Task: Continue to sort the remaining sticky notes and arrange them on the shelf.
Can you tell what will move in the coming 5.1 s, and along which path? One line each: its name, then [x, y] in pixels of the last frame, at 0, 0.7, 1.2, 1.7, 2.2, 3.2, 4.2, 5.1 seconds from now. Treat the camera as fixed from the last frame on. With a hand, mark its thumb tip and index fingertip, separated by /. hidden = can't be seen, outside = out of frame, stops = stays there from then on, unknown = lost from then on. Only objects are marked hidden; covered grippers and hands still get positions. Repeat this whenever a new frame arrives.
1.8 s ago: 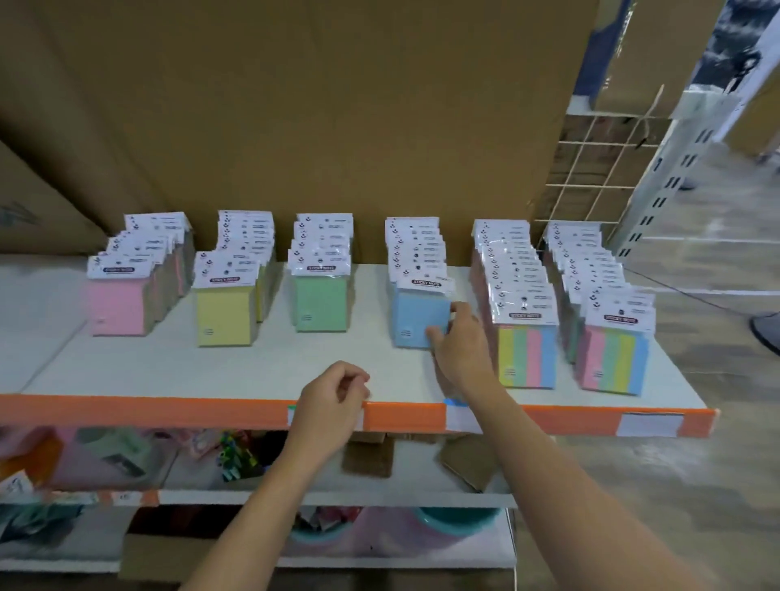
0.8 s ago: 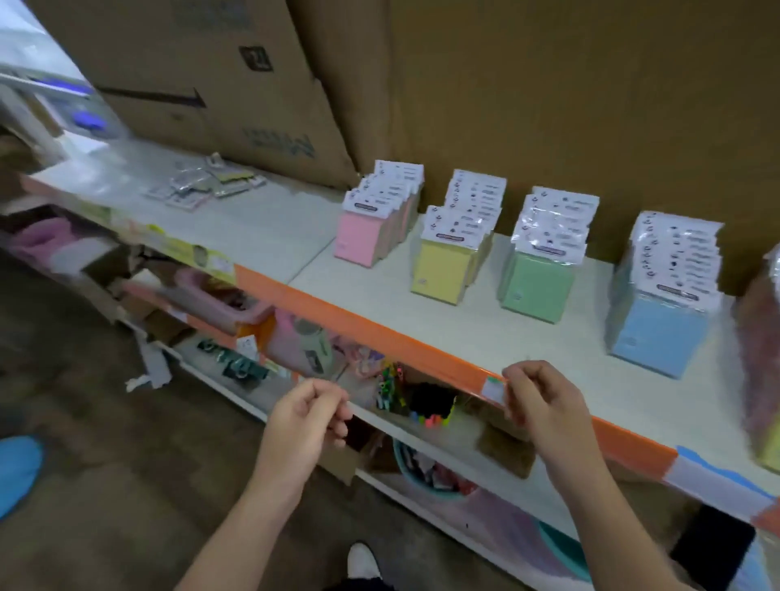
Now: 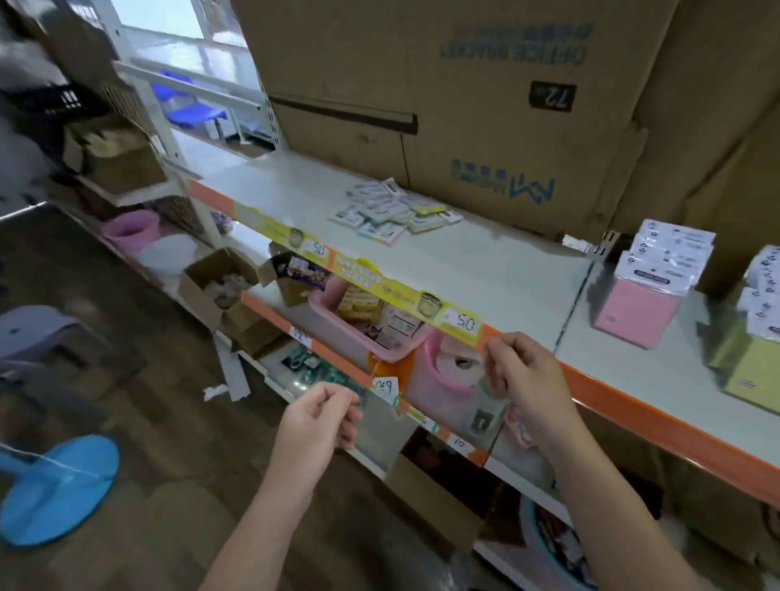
striped sticky note pack, pink to blue: [383, 230] [383, 230] [383, 230] [383, 230] [383, 230] [385, 232] [409, 222] [432, 303]
left hand: [347, 395]/[360, 406] [366, 202]/[368, 208] [399, 219]/[388, 204] [406, 194]/[397, 192] [405, 201]/[408, 201] [390, 215]/[396, 205] [389, 237]/[411, 209] [419, 328]/[454, 332]
right hand: [489, 343]/[486, 361] [439, 209]/[436, 219] [425, 200]/[441, 223] [432, 205]/[433, 211] [435, 212]/[433, 224] [430, 212]/[456, 209] [404, 213]/[421, 224] [451, 328]/[485, 342]

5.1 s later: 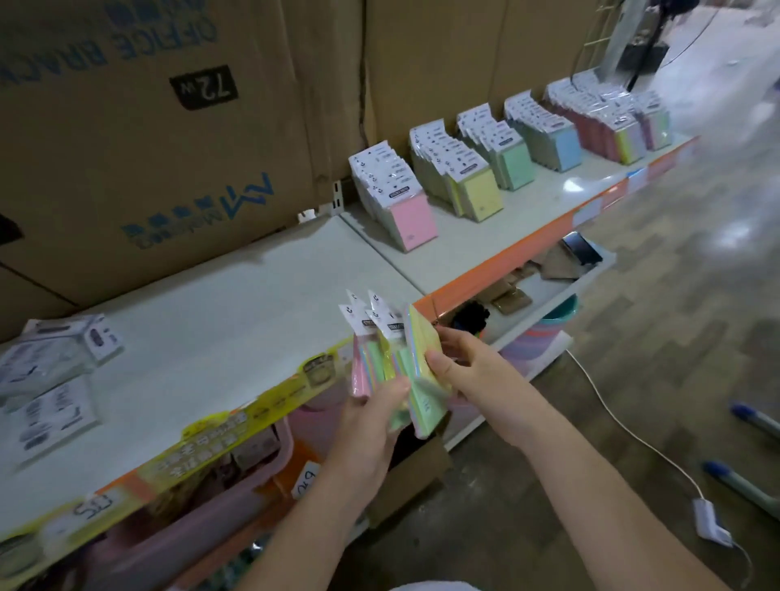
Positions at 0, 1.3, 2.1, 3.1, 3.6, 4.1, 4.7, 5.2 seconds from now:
yellow sticky note pack: [424, 359] [662, 208] [632, 184] [484, 190] stops
green sticky note pack: hidden [632, 203] [615, 189] [520, 225] [553, 186] [525, 161] stops
striped sticky note pack, yellow to pink: [384, 351] [617, 215] [608, 197] [497, 238] [532, 201] [543, 201] [587, 187] [656, 167]
green sticky note pack: hidden [598, 209] [595, 202] [482, 241] [515, 210] [519, 212] [561, 195] [623, 179]
striped sticky note pack, pink to blue: [361, 359] [559, 232] [565, 226] [461, 260] [493, 231] [499, 236] [535, 226] [592, 206]
left hand: [410, 386]/[420, 352] [614, 211]/[599, 212] [629, 198]/[595, 198] [507, 237]/[487, 232] [540, 206]/[520, 204] [544, 211]/[526, 207] [594, 202]/[558, 198] [632, 189]/[621, 182]
right hand: [425, 351]/[422, 332] [645, 217]/[623, 221] [627, 187]/[620, 195] [493, 194]/[497, 184] [548, 193]/[548, 195] [525, 168]/[527, 164] [589, 202]/[586, 202] [656, 182]/[662, 181]

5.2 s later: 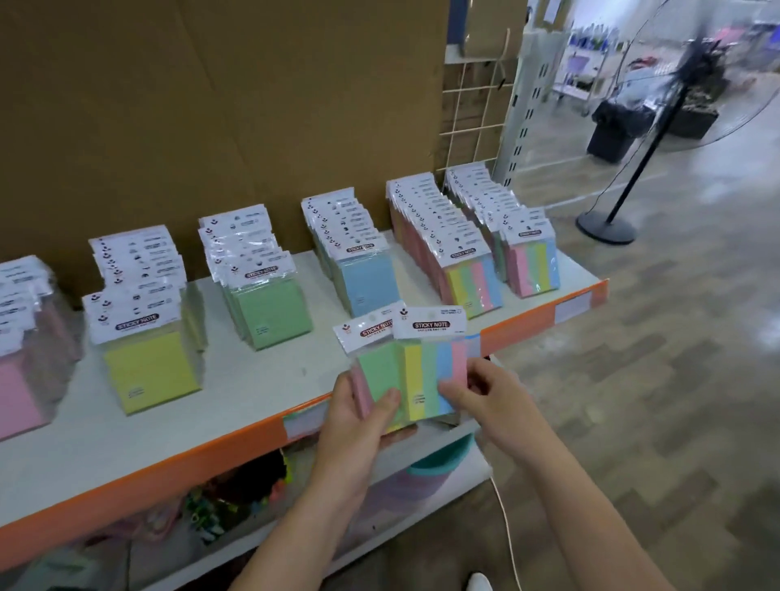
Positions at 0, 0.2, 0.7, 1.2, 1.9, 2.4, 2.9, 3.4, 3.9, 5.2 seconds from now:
striped sticky note pack, yellow to pink: [431, 364] [505, 314] [471, 286] [471, 271] stops
green sticky note pack: [380, 372] [445, 339] [448, 332] [446, 325] [449, 319] [327, 307] [281, 305] [275, 310] stops
striped sticky note pack, pink to blue: [361, 390] [436, 356] [458, 349] [452, 338] [427, 332] [267, 407] [208, 419] [395, 353] [548, 259] [563, 258]
left hand: [392, 391]/[384, 372] [459, 359]/[442, 341] [468, 349]/[453, 335] [465, 339]/[447, 326] [432, 340]/[417, 326] [261, 415]/[257, 395] [223, 435]/[213, 405] [385, 359]/[381, 357] [498, 324]/[513, 333] [409, 410]/[432, 414]
right hand: [439, 383]/[446, 386] [509, 334]/[516, 332] [474, 313]/[490, 275] [473, 289]/[490, 267] [464, 319]/[464, 314] [339, 314]/[349, 310] [296, 315]/[317, 293] [410, 360]/[414, 363] [556, 262]/[555, 262] [501, 331]/[507, 342]

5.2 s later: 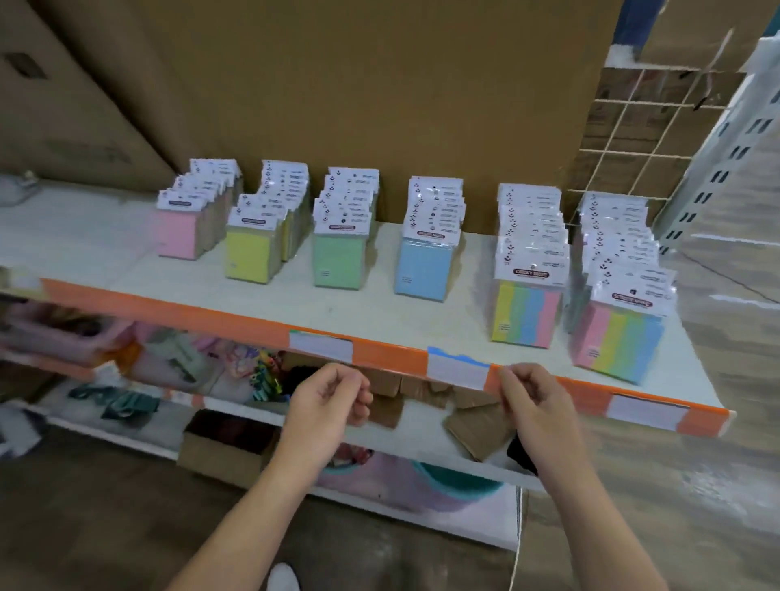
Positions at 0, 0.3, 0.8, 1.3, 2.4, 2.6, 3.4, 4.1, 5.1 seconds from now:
green sticky note pack: hidden hidden outside outside outside outside [20, 200] hidden outside
left hand: [353, 376]/[366, 391] [153, 426]/[172, 437] outside outside outside outside outside outside outside
right hand: [500, 372]/[496, 385] [330, 369]/[325, 389] [17, 350]/[8, 368] outside [25, 189]/[24, 196] [16, 181]/[17, 187] [18, 197]/[26, 201] outside outside

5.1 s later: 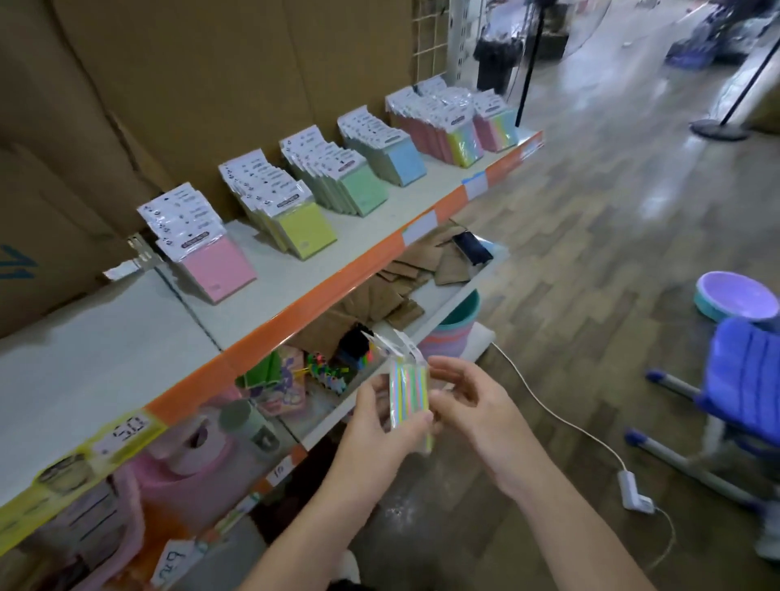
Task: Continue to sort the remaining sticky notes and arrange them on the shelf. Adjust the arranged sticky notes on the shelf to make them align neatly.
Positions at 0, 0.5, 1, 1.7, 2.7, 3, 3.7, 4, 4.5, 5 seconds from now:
yellow sticky note pack: [423, 400] [463, 274] [412, 212] [322, 211] hidden hidden hidden hidden hidden hidden
green sticky note pack: [408, 392] [427, 279] [384, 221] [321, 251] [368, 181] [364, 187] stops
yellow sticky note pack: [396, 392] [401, 287] [364, 234] [292, 278] [316, 221] [316, 228] stops
left hand: [428, 419]/[409, 382] [436, 306]/[435, 287] [393, 242]/[384, 227] [325, 276]/[299, 272] [319, 230]/[301, 223] [325, 238]/[285, 235] [322, 252]/[328, 242] [267, 287]/[279, 281] [193, 271]/[188, 265] [224, 272]/[187, 253]
right hand: [429, 395]/[425, 365] [471, 278]/[470, 288] [419, 221]/[422, 232] [325, 228]/[335, 213] [374, 191]/[377, 180] [370, 197]/[377, 189] [390, 200]/[391, 203] [349, 225]/[351, 226] [252, 233]/[244, 232] [223, 228]/[219, 228]

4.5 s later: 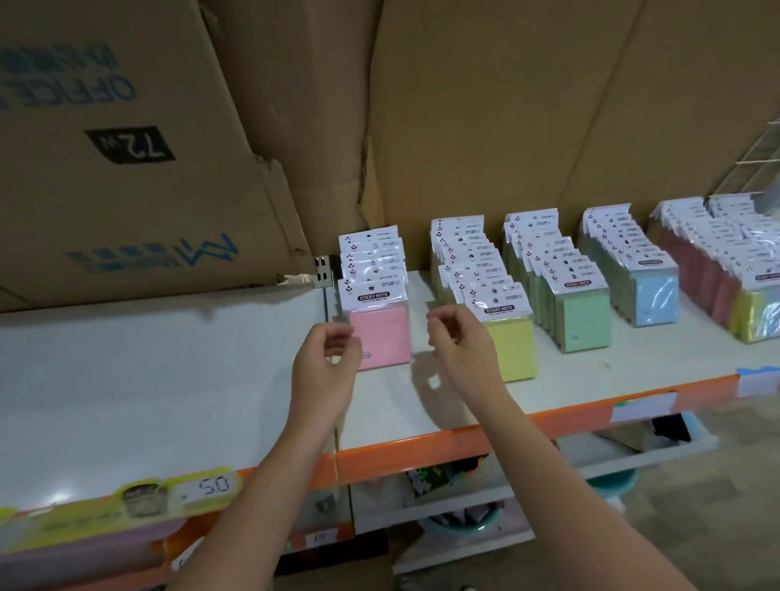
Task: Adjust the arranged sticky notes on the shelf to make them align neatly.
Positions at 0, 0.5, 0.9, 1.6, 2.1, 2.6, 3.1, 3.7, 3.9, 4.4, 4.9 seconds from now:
left hand: [354, 337]/[354, 329] [380, 339]/[358, 300] [389, 322]/[359, 286] [366, 265]/[357, 258] [369, 266]/[358, 253] [359, 263]/[346, 247] [350, 265]/[366, 272] [392, 345]/[362, 299] [383, 346]/[361, 305] [385, 379]/[391, 364] [509, 379]/[466, 326]
right hand: [432, 321]/[426, 318] [405, 295]/[400, 287] [406, 291]/[398, 282] [399, 255]/[382, 259] [389, 248]/[382, 251] [393, 247]/[391, 243] [405, 260]/[378, 269] [388, 337]/[389, 292] [397, 346]/[390, 308] [475, 361]/[470, 348] [517, 358]/[522, 325]

